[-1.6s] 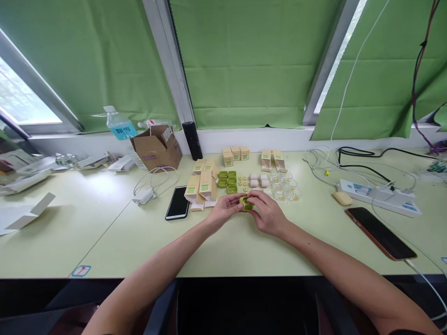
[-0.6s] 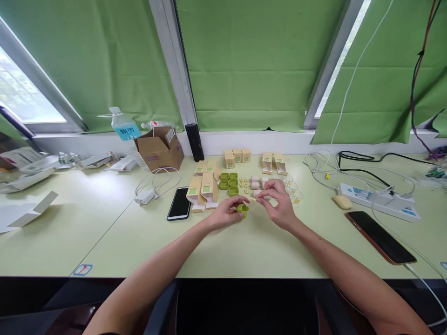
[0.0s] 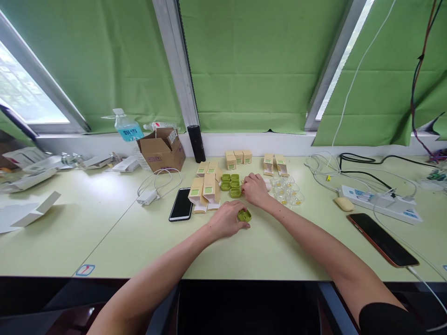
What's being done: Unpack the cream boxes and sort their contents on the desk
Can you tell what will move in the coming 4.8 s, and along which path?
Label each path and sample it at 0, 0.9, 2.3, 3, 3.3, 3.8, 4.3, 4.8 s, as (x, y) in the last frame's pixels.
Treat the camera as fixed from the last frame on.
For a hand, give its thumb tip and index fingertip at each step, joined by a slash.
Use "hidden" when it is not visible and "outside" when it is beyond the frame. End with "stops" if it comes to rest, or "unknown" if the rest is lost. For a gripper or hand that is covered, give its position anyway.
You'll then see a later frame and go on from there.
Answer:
green square lid: (244, 215) (227, 192) stops
left hand: (248, 226)/(246, 217) (227, 197)/(225, 200) (216, 197)/(221, 201) (219, 195)/(221, 200) (231, 199)/(231, 204) (241, 216)/(240, 220) (240, 212)/(239, 217) (240, 212)/(238, 217)
right hand: (244, 190)/(244, 194) (257, 206)/(255, 211) (256, 208)/(254, 213) (256, 209)/(253, 213) (259, 202)/(258, 206) (254, 164)/(252, 157) (250, 165)/(247, 149) (249, 163)/(246, 155)

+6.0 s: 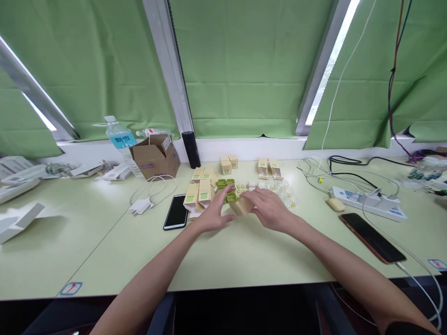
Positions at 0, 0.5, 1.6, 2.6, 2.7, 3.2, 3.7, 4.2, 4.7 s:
cream cardboard box: (242, 206) (243, 212) (248, 218) (250, 212) (249, 212) (248, 210) (234, 200) (231, 196) (248, 210)
green square lid: hidden hidden hidden hidden hidden hidden (256, 202) (245, 220) (246, 220)
clear plastic cup: hidden hidden hidden hidden hidden hidden (250, 207) (244, 226) (244, 227)
left hand: (235, 216)/(235, 186) (242, 222)/(238, 209) (246, 228)/(251, 213) (246, 220)/(247, 201) (246, 220)/(246, 200) (244, 219)/(252, 204) (229, 206)/(233, 188) (226, 195)/(222, 185) (234, 205)/(235, 190)
right hand: (250, 205)/(241, 196) (252, 216)/(251, 198) (249, 224)/(246, 202) (261, 210)/(249, 210) (257, 212)/(248, 212) (247, 213)/(247, 216) (260, 197)/(263, 202) (247, 217)/(246, 216) (252, 213)/(241, 207)

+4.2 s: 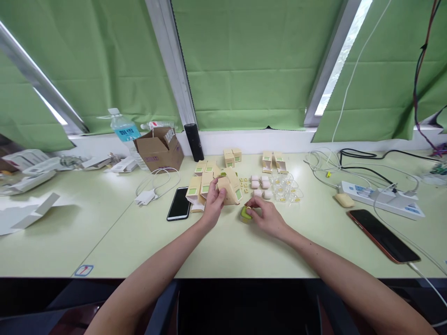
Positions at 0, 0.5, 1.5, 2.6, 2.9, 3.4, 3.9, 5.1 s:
cream cardboard box: (228, 188) (244, 203) (250, 192) (252, 192) (252, 190) (250, 191) (247, 193) (255, 154)
left hand: (227, 188)/(223, 178) (235, 198)/(237, 183) (242, 208)/(240, 189) (242, 214)/(241, 191) (245, 211)/(241, 190) (246, 209)/(241, 191) (245, 202)/(239, 190) (233, 193)/(228, 188)
right hand: (249, 210)/(247, 210) (253, 207)/(243, 200) (253, 201)/(251, 191) (254, 198)/(255, 192) (254, 198)/(255, 193) (253, 197)/(255, 193) (252, 199)/(260, 194) (255, 159)/(255, 158)

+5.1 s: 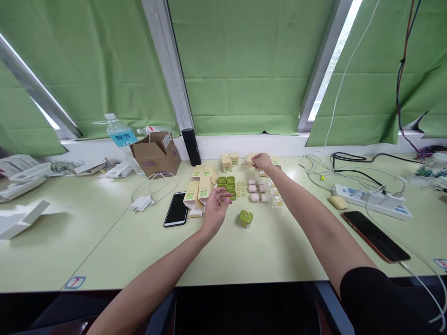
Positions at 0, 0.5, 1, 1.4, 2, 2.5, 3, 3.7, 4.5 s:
green square lid: (245, 217) (245, 217) (245, 217) (245, 217) (245, 216) (248, 205) (241, 201) (233, 196) (230, 201)
clear plastic cup: (244, 224) (244, 224) (244, 224) (244, 224) (243, 222) (240, 215) (244, 216) (275, 209) (281, 210)
small yellow ring clip: (246, 213) (246, 213) (246, 213) (246, 213) hidden hidden (242, 194) (231, 188) hidden
left hand: (231, 198)/(226, 193) (232, 199)/(229, 194) (232, 200)/(230, 195) (230, 216)/(237, 196) (247, 226)/(245, 206) (246, 222)/(241, 199) (240, 208)/(238, 197) (234, 199)/(229, 191) (239, 201)/(232, 199)
right hand: (252, 163)/(252, 162) (254, 174)/(249, 171) (254, 176)/(253, 175) (253, 182)/(250, 185) (249, 214)/(247, 215) (252, 201)/(253, 204) (253, 202)/(251, 198) (283, 212)/(281, 219) (239, 208)/(236, 198)

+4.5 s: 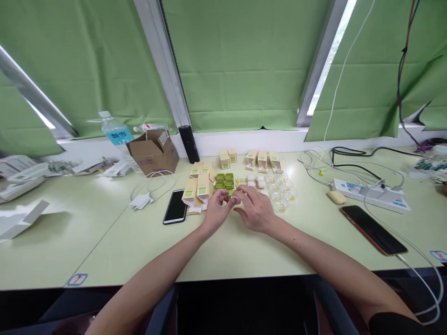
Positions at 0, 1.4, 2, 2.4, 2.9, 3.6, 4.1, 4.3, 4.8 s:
green square lid: (226, 197) (233, 202) (232, 203) (233, 202) (237, 198) (233, 202) (236, 199) (232, 195) (233, 196)
pale pink rounded insert: hidden (241, 203) (238, 202) (239, 203) (244, 198) (238, 202) (245, 196) (257, 185) (259, 188)
left hand: (237, 197)/(230, 196) (237, 205)/(240, 197) (231, 204)/(240, 200) (232, 204)/(239, 201) (239, 205)/(240, 191) (232, 201)/(238, 199) (239, 207)/(237, 194) (233, 201)/(230, 189) (234, 203)/(232, 190)
right hand: (237, 204)/(234, 194) (242, 207)/(237, 199) (240, 207)/(233, 198) (240, 207)/(235, 198) (244, 202)/(241, 194) (240, 206)/(234, 196) (247, 201)/(245, 191) (257, 189)/(256, 182) (264, 202)/(261, 200)

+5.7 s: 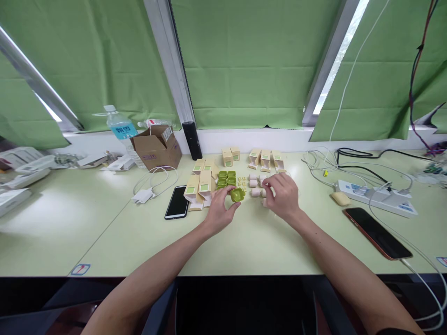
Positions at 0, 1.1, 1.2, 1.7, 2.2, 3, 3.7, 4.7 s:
green square lid: (237, 195) (245, 199) (247, 198) (244, 202) (243, 202) (240, 203) (237, 197) (234, 204)
small yellow ring clip: hidden (240, 194) (239, 199) (239, 201) (240, 199) (240, 200) (246, 201) (246, 197)
left hand: (237, 202)/(236, 189) (239, 201)/(240, 189) (237, 197)/(238, 195) (239, 201)/(237, 202) (240, 202)/(238, 203) (241, 206)/(244, 195) (239, 202)/(240, 192) (242, 211)/(231, 206)
right hand: (265, 185)/(262, 188) (246, 205)/(244, 191) (247, 205)/(245, 192) (246, 207)/(242, 195) (246, 208)/(240, 194) (247, 206)/(240, 204) (251, 202)/(245, 202) (253, 203)/(249, 206)

